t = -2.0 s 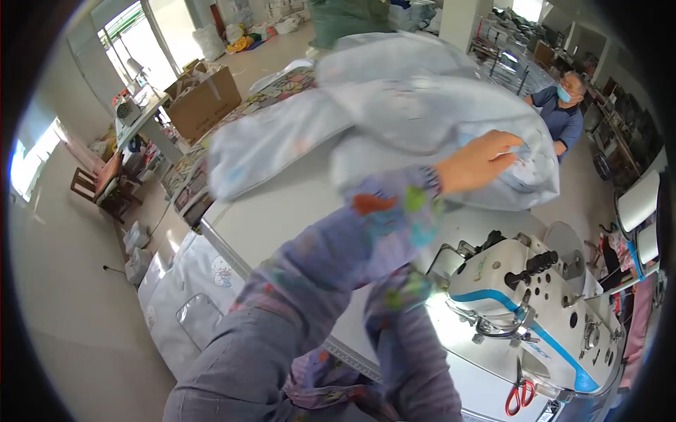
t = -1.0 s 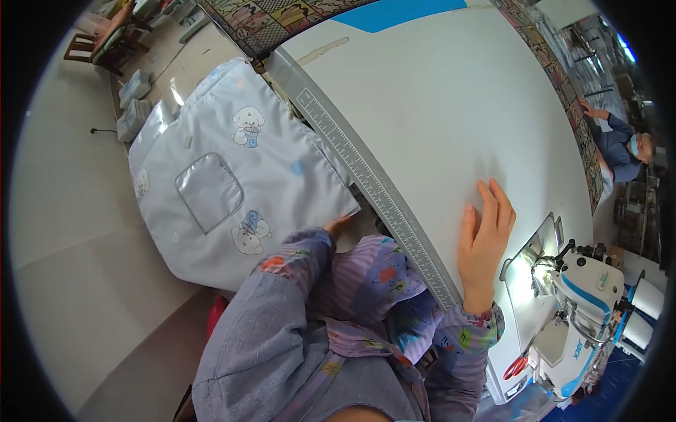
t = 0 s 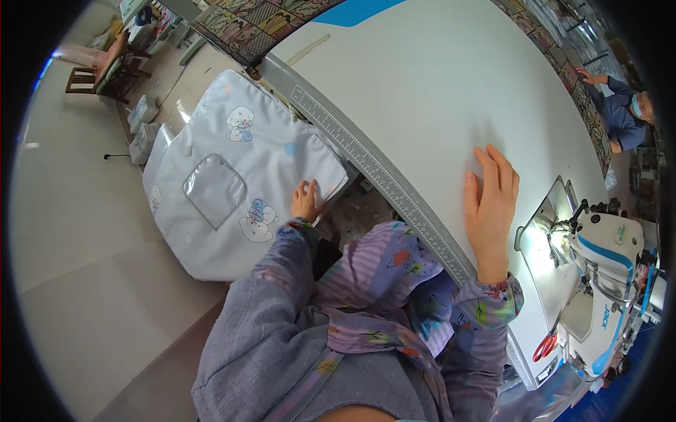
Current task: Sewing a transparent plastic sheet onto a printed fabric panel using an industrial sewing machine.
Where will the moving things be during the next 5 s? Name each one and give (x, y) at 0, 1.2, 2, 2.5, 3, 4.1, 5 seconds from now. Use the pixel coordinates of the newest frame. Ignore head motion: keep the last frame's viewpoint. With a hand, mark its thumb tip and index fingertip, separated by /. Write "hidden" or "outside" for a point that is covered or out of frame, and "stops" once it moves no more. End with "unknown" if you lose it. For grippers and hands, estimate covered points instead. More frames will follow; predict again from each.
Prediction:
cartoon-printed fabric panel with window: (241, 177) (108, 139) (446, 138) (447, 113) (460, 116) (447, 120) (446, 112)
left hand: (321, 203)/(309, 179) (105, 179)/(132, 145) (495, 139)/(505, 121) (488, 128)/(497, 118) (480, 166)/(494, 162) (462, 185)/(468, 157) (475, 209)/(480, 179)
right hand: (474, 176)/(481, 152) (457, 174)/(465, 154) (424, 288)/(418, 262) (416, 299)/(420, 285) (504, 421)/(503, 420) outside outside

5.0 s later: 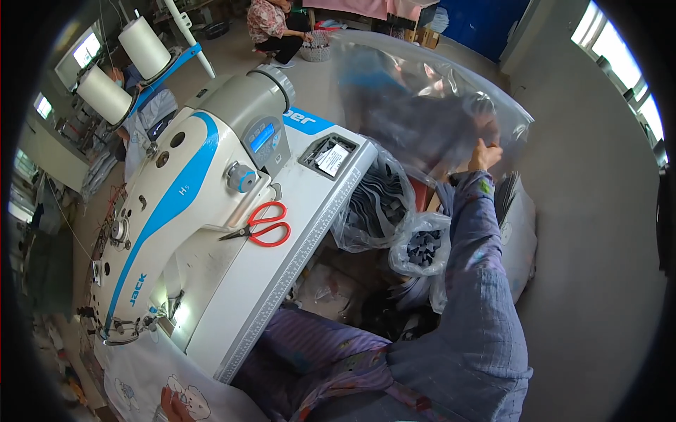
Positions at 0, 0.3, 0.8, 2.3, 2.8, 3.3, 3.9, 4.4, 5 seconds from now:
cartoon-printed fabric panel with window: (158, 385) (161, 381) (161, 388) (187, 398) (187, 398) (187, 398) (178, 390) (167, 369) (146, 381)
transparent plastic sheet: (428, 105) (435, 95) (428, 97) hidden hidden hidden (182, 417) (170, 367) (151, 378)
left hand: (176, 398)/(167, 388) (179, 398)/(171, 388) (178, 411)/(171, 402) (396, 414)/(415, 364) unknown
right hand: (481, 138)/(489, 143) (496, 111)/(499, 115) (487, 106)/(488, 109) unknown

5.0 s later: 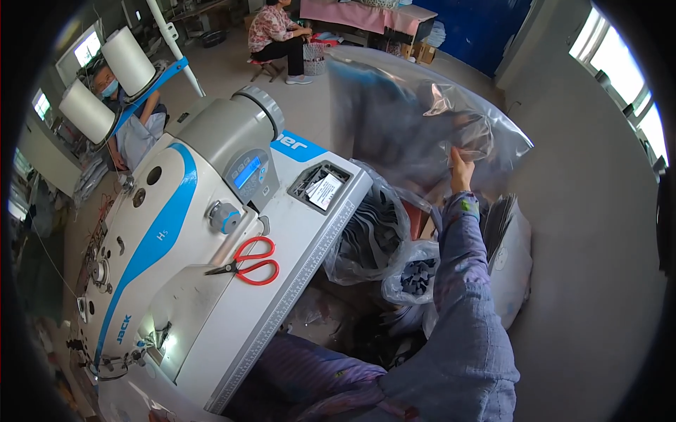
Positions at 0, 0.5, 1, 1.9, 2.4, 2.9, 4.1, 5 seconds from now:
cartoon-printed fabric panel with window: (137, 401) (144, 405) (154, 405) outside outside (177, 414) (180, 418) outside
transparent plastic sheet: (143, 401) (147, 403) (156, 405) outside (164, 419) outside outside outside
stack of clear plastic sheets: (423, 121) (434, 126) (429, 121) (427, 108) (436, 98) (403, 171) stops
left hand: (160, 416)/(152, 412) (159, 412)/(150, 406) (161, 413)/(151, 407) (162, 417)/(153, 412) (169, 421)/(156, 413) (169, 413)/(154, 409) (125, 315)/(119, 317) (171, 375)/(162, 370)
right hand: (456, 148)/(456, 146) (457, 177)/(459, 178) (505, 167)/(514, 171) (351, 93)/(351, 90) (356, 114)/(350, 107) (279, 410)/(260, 404) outside (175, 359)/(184, 362)

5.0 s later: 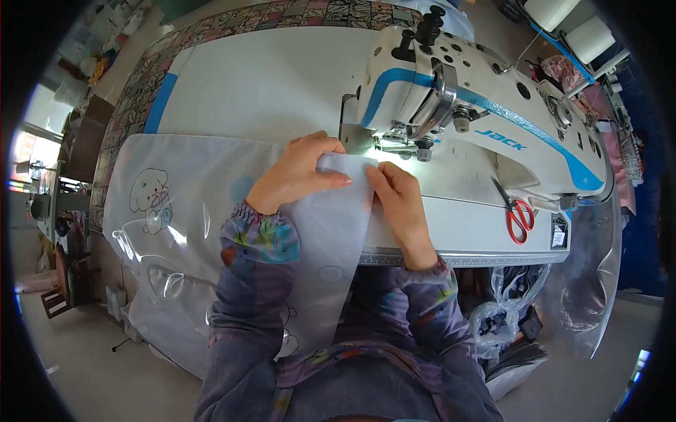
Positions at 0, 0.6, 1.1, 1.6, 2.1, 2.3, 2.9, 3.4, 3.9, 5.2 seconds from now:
cartoon-printed fabric panel with window: (227, 232) (231, 226) (232, 220) (238, 217) (237, 221) (242, 218) (245, 225) (240, 212) (245, 201) (220, 199)
transparent plastic sheet: (217, 241) (221, 235) (223, 231) (227, 228) (227, 228) (231, 229) (235, 238) (233, 224) (239, 214) (213, 218)
red-handled scissors: (517, 215) (517, 215) (517, 215) (517, 215) (517, 215) (517, 215) (517, 215) (517, 215) (517, 215) (288, 156)
left hand: (346, 178)/(336, 160) (364, 152)/(358, 148) (363, 144)/(362, 144) (365, 137)/(361, 136) (363, 139)/(358, 134) (363, 170)/(363, 151) (363, 219)/(370, 191) (369, 201)/(371, 169) (374, 189)/(375, 164) (292, 160)/(289, 154)
right hand: (370, 173)/(368, 185) (372, 176)/(381, 160) (371, 172)/(378, 150) (426, 156)/(429, 150) (426, 148)/(428, 145) (360, 278)/(358, 236) (342, 331)/(332, 304) (352, 316)/(345, 284) (354, 295)/(351, 264) (282, 131)/(278, 147)

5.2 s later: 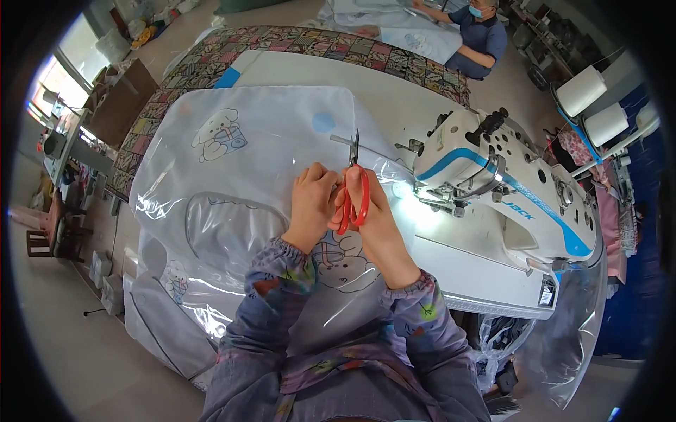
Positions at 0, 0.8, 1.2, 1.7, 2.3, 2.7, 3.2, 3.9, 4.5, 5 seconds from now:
cartoon-printed fabric panel with window: (264, 206) (310, 213) (314, 221) (292, 208) (272, 204) (276, 204) (272, 209) (278, 209) (286, 199) (282, 199)
transparent plastic sheet: (251, 222) (325, 234) (320, 239) (302, 235) (270, 234) (276, 234) (274, 239) (276, 236) (285, 227) (270, 220)
red-handled scissors: (354, 188) (493, 252) stops
grey fabric strap: hidden hidden hidden (531, 301) (345, 249) (358, 247) (351, 251) (345, 235) (338, 185) (338, 185)
left hand: (339, 189)/(338, 183) (400, 279)/(407, 250) (389, 300)/(396, 270) (387, 271)/(393, 262) (391, 282)/(391, 276) (398, 282)/(396, 270) (385, 271)/(401, 248) (390, 252)/(405, 230) (378, 190)/(382, 184) (139, 176)/(136, 177)
right hand: (356, 166)/(339, 176) (440, 311)/(445, 304) (483, 337)/(488, 343) (522, 295)/(519, 290) (400, 236)/(410, 241) (404, 233)/(407, 240) (401, 304)/(397, 301) (358, 326)/(369, 283) (376, 297)/(391, 250) (363, 324)/(378, 275)

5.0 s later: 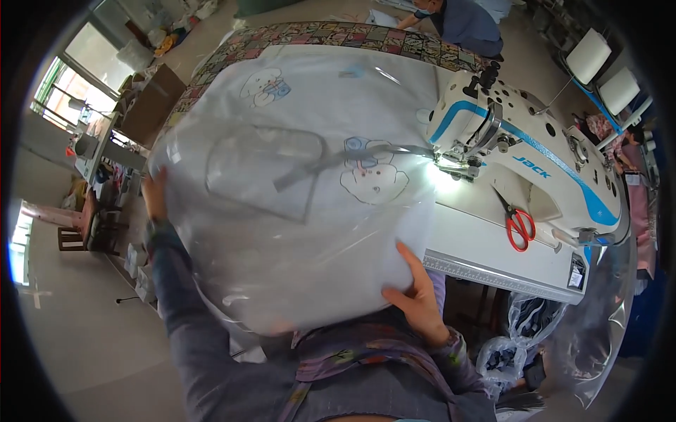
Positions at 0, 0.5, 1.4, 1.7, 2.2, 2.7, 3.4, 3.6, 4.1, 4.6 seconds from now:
cartoon-printed fabric panel with window: (301, 174) (303, 170) (285, 183) (285, 183) (285, 183) (285, 183) (297, 182) (301, 189) (308, 183) (310, 168)
transparent plastic sheet: (290, 195) (297, 197) (211, 247) (216, 247) (264, 254) (281, 217) (292, 215) (298, 215) (303, 207) (306, 197)
left hand: (164, 166)/(162, 168) (175, 177)/(183, 180) (42, 241)/(49, 217) (22, 227)/(33, 200) (80, 199)/(87, 204) (356, 275)/(357, 244) (384, 272)/(401, 246) (393, 283)/(406, 255) (400, 270)/(407, 247) (400, 260)/(409, 232)
right hand: (384, 294)/(397, 243) (433, 207)/(424, 192) (383, 220)/(344, 191) (382, 173)/(375, 157) (417, 287)/(411, 280) (342, 318)/(341, 315) (361, 316)/(362, 298) (367, 328)/(373, 299) (372, 320)/(380, 282) (375, 312)/(383, 273)

